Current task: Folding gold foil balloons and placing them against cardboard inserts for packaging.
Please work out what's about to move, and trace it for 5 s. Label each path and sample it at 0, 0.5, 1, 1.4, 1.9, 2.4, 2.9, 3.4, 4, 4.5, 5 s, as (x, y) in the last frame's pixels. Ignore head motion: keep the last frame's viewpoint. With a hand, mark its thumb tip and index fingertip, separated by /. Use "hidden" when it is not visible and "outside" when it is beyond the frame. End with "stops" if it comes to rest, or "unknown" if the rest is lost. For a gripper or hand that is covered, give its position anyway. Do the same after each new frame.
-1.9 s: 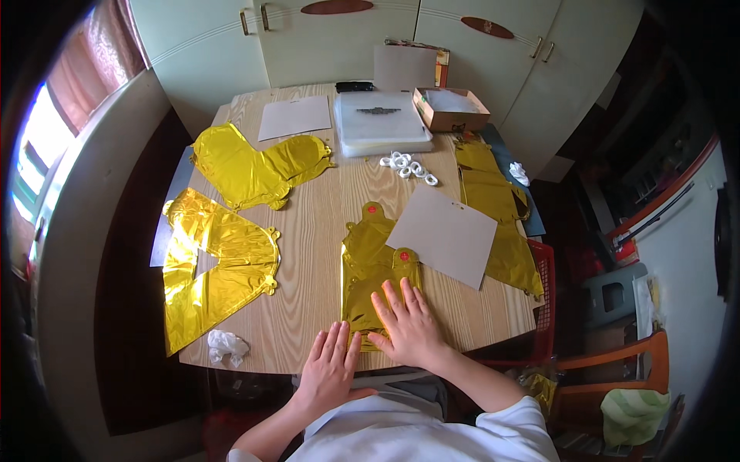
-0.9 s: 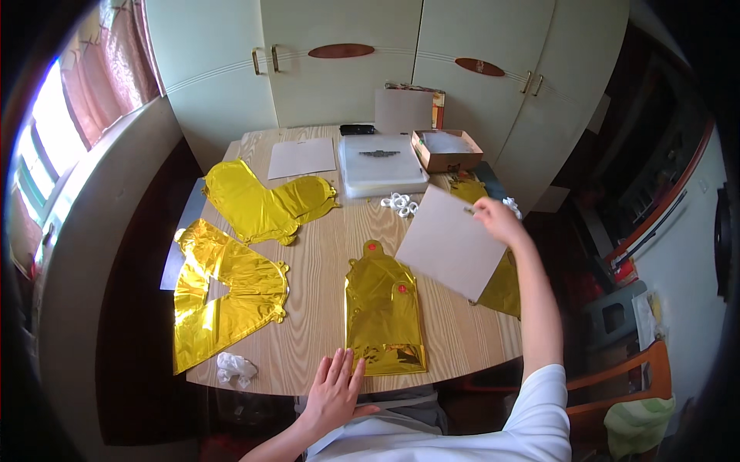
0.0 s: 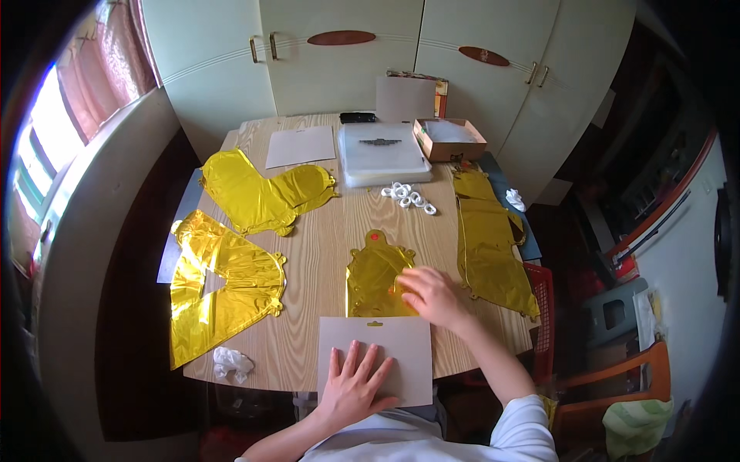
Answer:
folded gold foil balloon with red valve dots: (379, 289) (379, 281) (379, 274) (381, 274) (380, 275) (380, 274) (380, 275) (381, 275) (379, 323) (379, 322) (392, 329)
cardboard insert with FALL print and grey back: (375, 360) (383, 347) (388, 338) (389, 337) (387, 337) (389, 339) (389, 339) (389, 339) (396, 360) (404, 359) (400, 364)
left hand: (395, 399)/(390, 360) (404, 387)/(396, 345) (411, 374)/(403, 333) (412, 375)/(404, 333) (413, 375)/(405, 333) (413, 377)/(406, 335) (415, 377)/(406, 336) (414, 378)/(406, 337) (414, 381)/(401, 345) (414, 380)/(397, 347) (385, 329)/(390, 298)
right hand: (403, 297)/(398, 277) (411, 291)/(409, 270) (411, 287)/(408, 266) (397, 265)/(408, 233) (400, 276)/(404, 259) (406, 291)/(408, 266) (406, 290)/(412, 280) (405, 289)/(411, 280) (411, 325)/(404, 317) (409, 328)/(402, 324) (409, 330)/(406, 325)

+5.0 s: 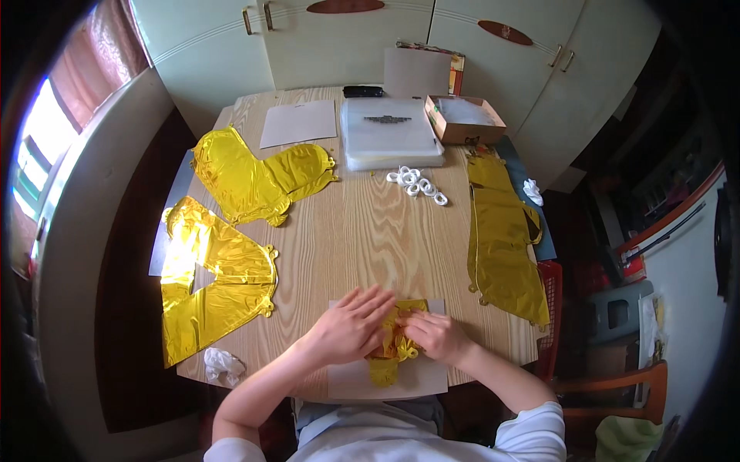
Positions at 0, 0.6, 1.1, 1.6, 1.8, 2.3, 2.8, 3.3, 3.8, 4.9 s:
left hand: (383, 336)/(391, 301) (393, 346)/(400, 300) (394, 347)/(399, 301) (356, 329)/(360, 291) (344, 318)/(354, 284) (396, 326)/(413, 294) stops
right hand: (409, 334)/(407, 328) (412, 345)/(407, 324) (409, 330)/(416, 305) (398, 344)/(420, 303) (397, 348)/(421, 304) (401, 344)/(421, 308) (386, 370)/(398, 342) (395, 341)/(401, 343) (388, 348)/(393, 346) (392, 340)/(395, 340)

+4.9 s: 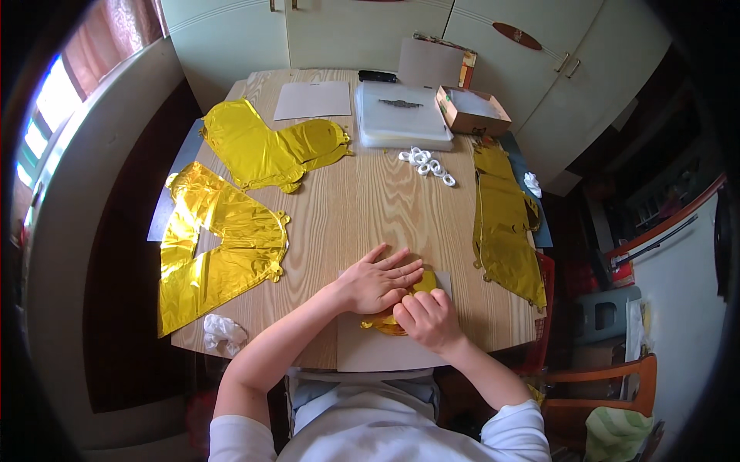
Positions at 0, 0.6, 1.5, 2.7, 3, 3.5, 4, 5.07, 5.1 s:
folded gold foil balloon with red valve dots: (391, 312) (399, 304) (406, 306) (404, 305) (401, 300) (390, 298) (407, 300) (401, 320) (400, 320)
cardboard insert with FALL print and grey back: (390, 346) (390, 346) (392, 344) (394, 346) (394, 346) (394, 346) (394, 346) (432, 400) (441, 404)
right hand: (400, 310)/(404, 309) (411, 320)/(414, 320) (393, 370)/(407, 337) (417, 308)/(422, 275) (413, 316)/(421, 273) (412, 320)/(421, 273) (412, 322)/(421, 273) (459, 423)/(453, 420) (470, 428)/(464, 426)

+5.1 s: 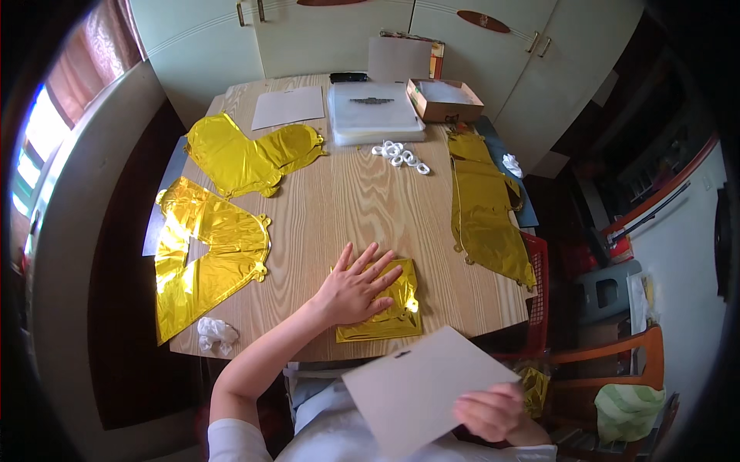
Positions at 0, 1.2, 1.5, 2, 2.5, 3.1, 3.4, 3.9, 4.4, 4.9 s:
folded gold foil balloon with red valve dots: (386, 310) (356, 319) (343, 314) (349, 293) stops
cardboard insert with FALL print and grey back: (428, 389) (440, 275) stops
left hand: (391, 300)/(398, 266) (359, 365)/(372, 323) (357, 362)/(366, 330) (371, 341)/(364, 309) (365, 333)/(353, 297) (379, 308)/(351, 259) (378, 310)/(350, 260) unknown
right hand: (462, 413)/(455, 411) (444, 289)/(442, 266) (357, 333)/(360, 290) (358, 310)/(360, 272) (354, 297)/(361, 262) (358, 297)/(362, 264) (357, 296)/(361, 264) (359, 297)/(363, 266) (363, 281)/(366, 253) unknown

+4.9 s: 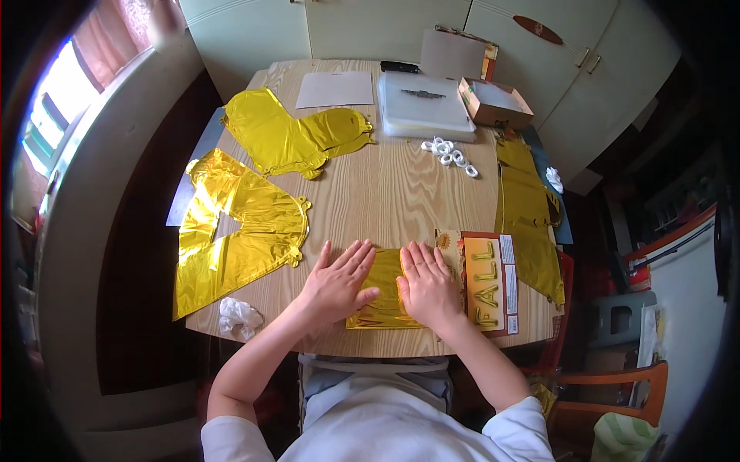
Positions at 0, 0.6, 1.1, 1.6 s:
left hand: (377, 290)/(370, 247) (352, 274)/(347, 239) (393, 290)/(377, 244) (392, 304)/(370, 253)

